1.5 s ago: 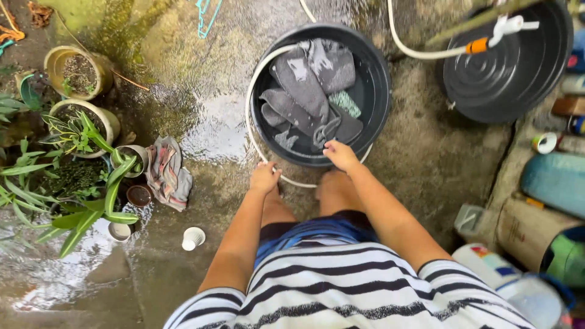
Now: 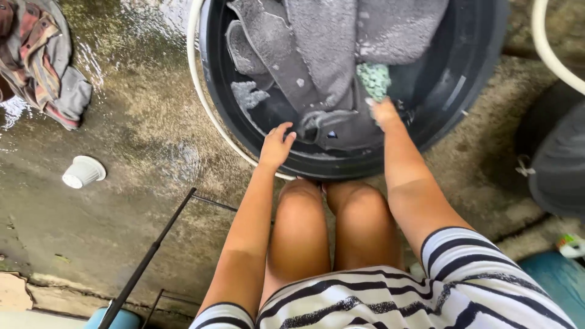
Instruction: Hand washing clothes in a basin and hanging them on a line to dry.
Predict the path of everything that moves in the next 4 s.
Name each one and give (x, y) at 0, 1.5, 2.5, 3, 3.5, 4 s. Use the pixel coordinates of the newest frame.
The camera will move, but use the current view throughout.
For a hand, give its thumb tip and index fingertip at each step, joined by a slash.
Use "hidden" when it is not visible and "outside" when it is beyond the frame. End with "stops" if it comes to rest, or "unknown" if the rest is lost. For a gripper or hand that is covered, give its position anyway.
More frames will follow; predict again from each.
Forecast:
green woven rag mat: (373, 80) (250, 158) (229, 254) (232, 221) (224, 243) (156, 279)
left hand: (294, 134)/(290, 124) (234, 193)/(247, 163) (174, 176)/(215, 158) (208, 195)/(227, 178) (149, 197)/(183, 182) (147, 177)/(194, 164)
right hand: (367, 100)/(379, 94) (337, 202)/(345, 180) outside/(244, 250) (325, 263)/(265, 230) (394, 220)/(359, 236) outside

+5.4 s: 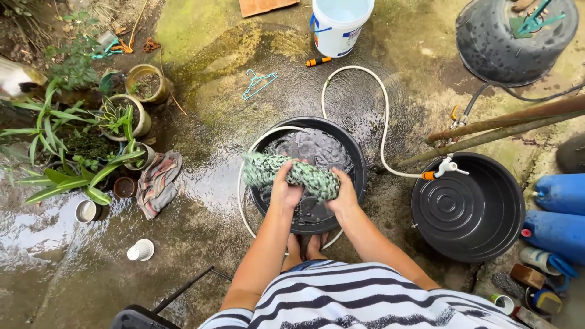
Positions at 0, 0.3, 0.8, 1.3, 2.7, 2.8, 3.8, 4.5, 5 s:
green woven rag mat: (292, 174) (298, 185) (300, 181) (301, 176) (312, 168) (314, 167) (301, 189) (308, 171) (279, 168)
left hand: (290, 162)/(291, 157) (287, 165)/(297, 168) (310, 181)/(313, 186) (313, 190)/(309, 193) (286, 181)/(297, 183) (258, 182)/(281, 185) (286, 173)/(298, 177) (305, 216)/(296, 194) (278, 180)/(287, 182)
right hand: (332, 169)/(323, 169) (311, 178)/(314, 167) (296, 244)/(290, 239) (286, 240)/(286, 236) (327, 162)/(305, 162) (329, 163)/(306, 165) (309, 202)/(312, 180) (324, 159)/(308, 155) (310, 202)/(282, 181)

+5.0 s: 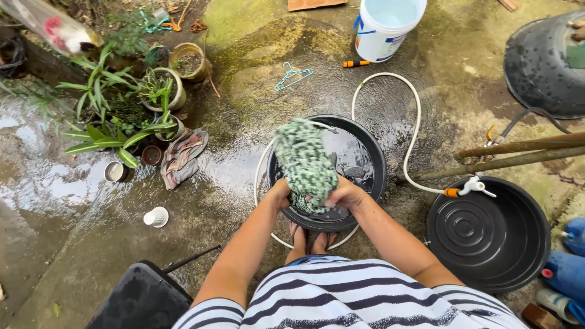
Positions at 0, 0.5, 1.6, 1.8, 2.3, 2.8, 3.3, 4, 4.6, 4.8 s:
green woven rag mat: (305, 164) (321, 162) (305, 186) (313, 193) (315, 195) (294, 189) (297, 192) (311, 251) (311, 223) (308, 214)
left hand: (301, 177)/(309, 181) (311, 181)/(323, 187) (299, 212)/(317, 203) (312, 213)/(314, 204) (328, 213)/(357, 209) (285, 214)/(271, 212) (276, 208)/(284, 206) (309, 193)/(300, 186) (315, 188)/(306, 181) (313, 183)/(303, 175)
right hand: (332, 203)/(308, 178) (336, 135)/(315, 138) (310, 163)/(288, 175) (309, 157)/(291, 173) (317, 165)/(306, 180) (318, 167)/(304, 169) (320, 237)/(305, 211) (332, 252)/(324, 253) (325, 252)/(315, 258) (319, 246)/(305, 254)

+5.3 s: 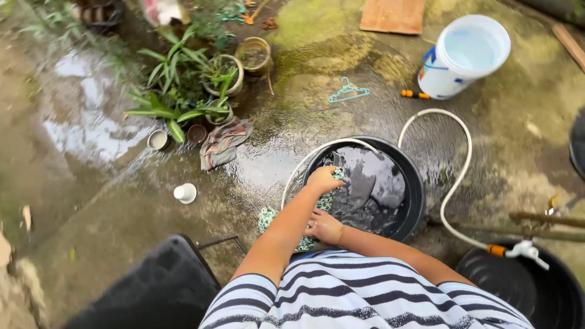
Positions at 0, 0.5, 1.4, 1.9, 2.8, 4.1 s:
green woven rag mat: (315, 206) (319, 191) (292, 96) (312, 100) (371, 50) (442, 16)
left hand: (344, 185)/(341, 171) (347, 172)/(347, 161) (313, 77)/(319, 74) (324, 82)/(325, 91) (366, 46)/(368, 38) (433, 16)/(429, 8)
right hand: (312, 236)/(296, 233) (312, 230)/(293, 211) (278, 114)/(281, 97) (311, 95)/(327, 91) (372, 54)/(384, 56) (437, 23)/(444, 19)

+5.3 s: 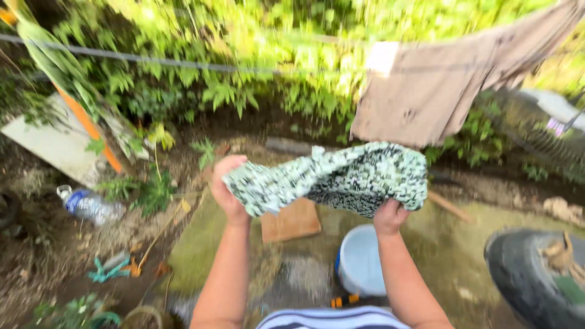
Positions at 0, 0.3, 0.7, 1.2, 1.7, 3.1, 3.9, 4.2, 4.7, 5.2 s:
green woven rag mat: (329, 178) (312, 90) (298, 96) (295, 147) (297, 150) (365, 180) stops
left hand: (241, 174)/(240, 163) (216, 29)/(209, 14) (232, 60)/(216, 55) (249, 119)/(233, 106) (229, 150)/(228, 138) (181, 235)/(173, 228) outside outside outside outside
right hand: (397, 192)/(401, 180) (389, 55)/(391, 52) (358, 66)/(381, 56) (355, 95)/(366, 85) (378, 156)/(380, 152) (223, 231)/(218, 226) outside outside outside outside

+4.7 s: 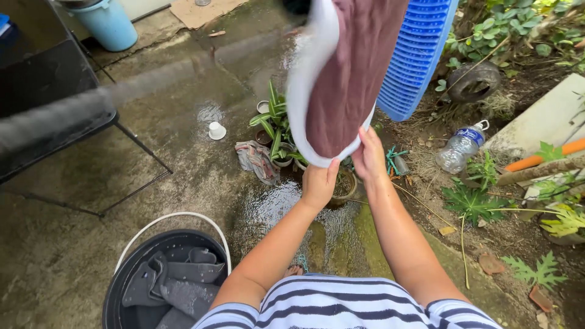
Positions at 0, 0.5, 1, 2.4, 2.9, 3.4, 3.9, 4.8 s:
floral and maroon mat with white trim: (343, 78) (342, 192) (381, 218) outside outside outside outside outside
left hand: (337, 161)/(337, 163) (339, 187)/(346, 197) (371, 200)/(371, 214) outside outside outside outside (438, 277)/(436, 278)
right hand: (362, 127)/(355, 117) (374, 182)/(370, 182) (401, 235)/(400, 234) outside outside outside outside (446, 328)/outside

